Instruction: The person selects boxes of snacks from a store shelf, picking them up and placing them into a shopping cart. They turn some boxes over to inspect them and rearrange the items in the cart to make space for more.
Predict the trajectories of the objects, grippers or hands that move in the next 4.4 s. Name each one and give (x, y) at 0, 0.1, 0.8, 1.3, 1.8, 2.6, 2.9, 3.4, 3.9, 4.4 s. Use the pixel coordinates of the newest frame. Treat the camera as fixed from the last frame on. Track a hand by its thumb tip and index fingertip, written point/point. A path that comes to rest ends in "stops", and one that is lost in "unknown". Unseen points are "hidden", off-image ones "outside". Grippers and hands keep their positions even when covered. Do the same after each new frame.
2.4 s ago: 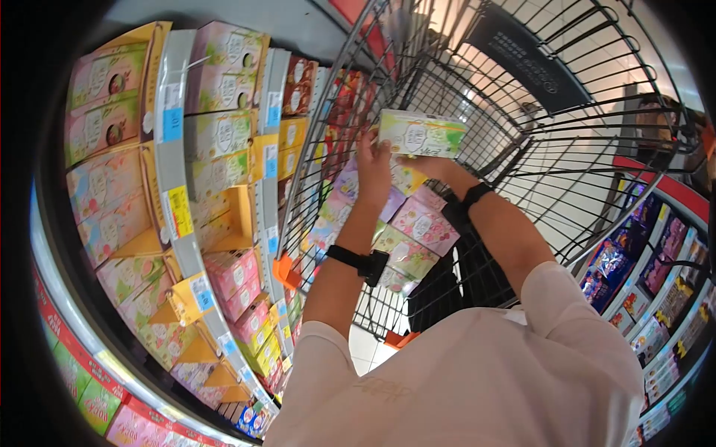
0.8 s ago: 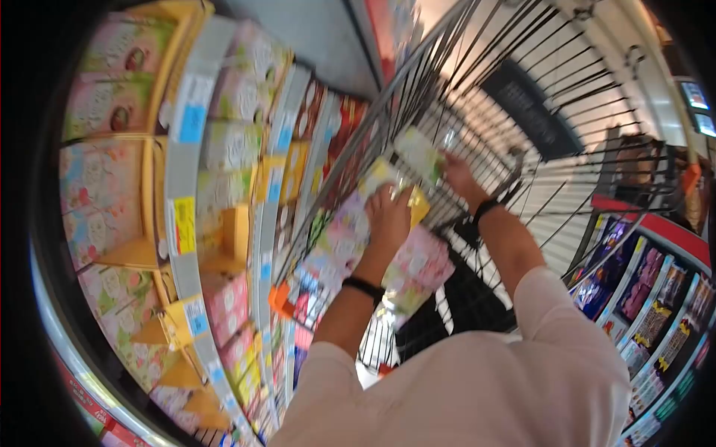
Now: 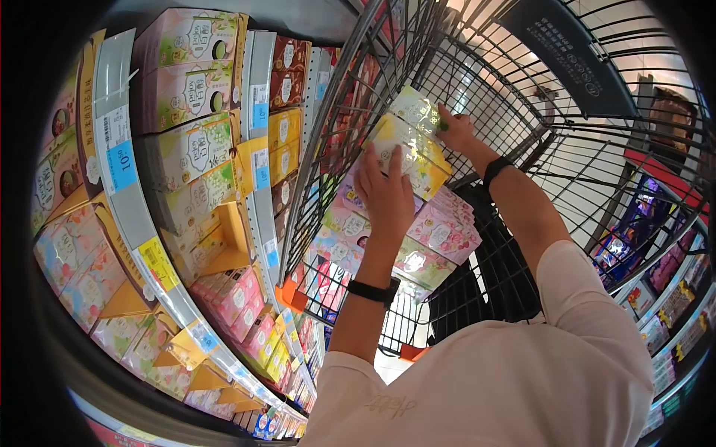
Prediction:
green and white Pejoy snack box: (204, 194) (204, 194) (204, 194) (204, 194) (203, 193) (232, 267) (364, 265) (417, 144) (433, 117) (417, 115)
yellow and white Pejoy snack box: (412, 154) (412, 154) (421, 158) (399, 183) (396, 174) (408, 171) (423, 176) (423, 189) (417, 168) (414, 165)
left hand: (404, 178)/(398, 150) (391, 174)/(384, 146) (375, 202)/(375, 177) (242, 314)/(227, 301) (202, 237)/(188, 228) (240, 319)/(218, 318) (327, 318)/(312, 316) (379, 160)/(371, 140) (404, 171)/(391, 146) (385, 168)/(374, 143)
right hand: (435, 132)/(438, 106) (434, 132)/(439, 106) (431, 121)/(420, 124) (401, 149)/(406, 132) (411, 168)/(423, 149) (416, 173)/(432, 150) (418, 176)/(431, 152) (453, 172)/(439, 149) (448, 134)/(454, 132) (441, 141)/(450, 115)

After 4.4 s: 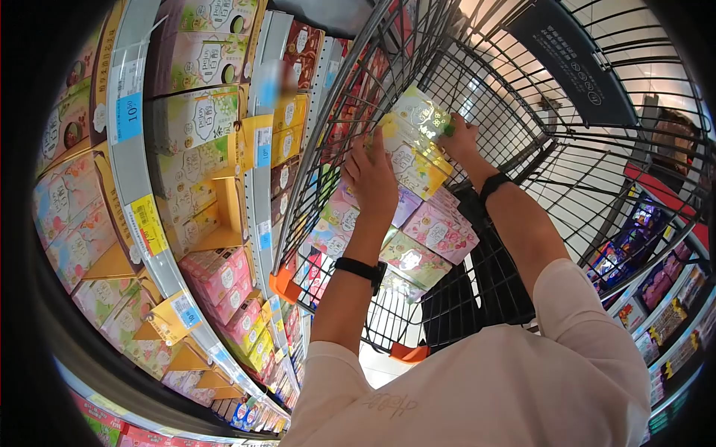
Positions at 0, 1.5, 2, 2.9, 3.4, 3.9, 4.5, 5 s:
yellow and white Pejoy snack box: (415, 156) (404, 161) (404, 159) (409, 162) (406, 168) (393, 169) (399, 157) (401, 147)
left hand: (386, 158)/(378, 131) (394, 224)/(359, 195) unknown
right hand: (444, 140)/(454, 115) (405, 175)/(413, 134) (405, 173)/(417, 135) (418, 167)/(432, 142) (418, 176)/(429, 160) (403, 185)/(415, 155) (409, 184)/(422, 133) (413, 177)/(429, 135)

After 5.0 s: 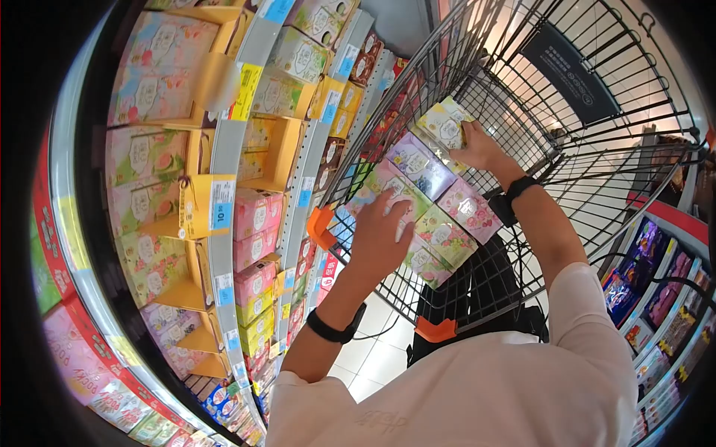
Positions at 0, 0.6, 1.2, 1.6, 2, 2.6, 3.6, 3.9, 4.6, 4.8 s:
yellow and white Pejoy snack box: (445, 123) (458, 116) (473, 110) (497, 118) (515, 128) stops
left hand: (409, 225)/(407, 202) (461, 179)/(459, 149) (462, 165)/(468, 138) stops
right hand: (452, 151)/(465, 124) (467, 117)/(461, 130) (477, 111)/(471, 117) (496, 133)/(505, 125) (462, 136)/(473, 122) (472, 132)/(475, 123) (464, 132)/(459, 123) (460, 129)/(456, 117) (464, 125)/(457, 120) (468, 126)/(463, 119)

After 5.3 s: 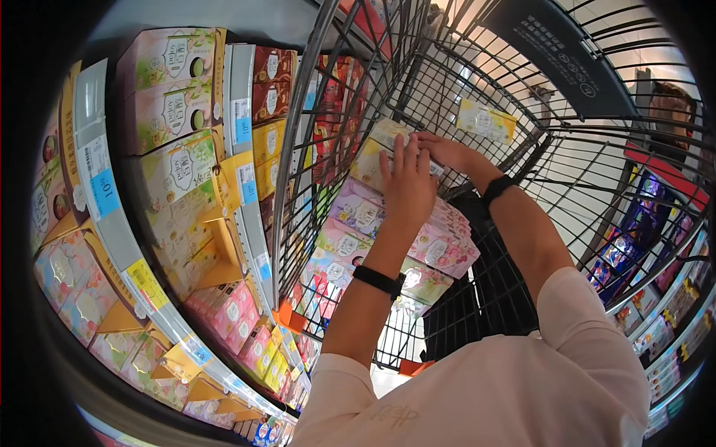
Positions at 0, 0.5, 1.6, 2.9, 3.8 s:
yellow and white Pejoy snack box: (487, 121) (487, 121) (408, 113) (408, 123) (416, 109)
left hand: (435, 177)/(425, 149) (445, 166)/(426, 145) (439, 165)/(423, 145) (423, 156)/(417, 141) (442, 132)/(434, 122)
right hand: (418, 143)/(407, 140) (428, 149)/(414, 138) (430, 138)/(428, 108) (479, 8)/outside (179, 165)/(137, 144)

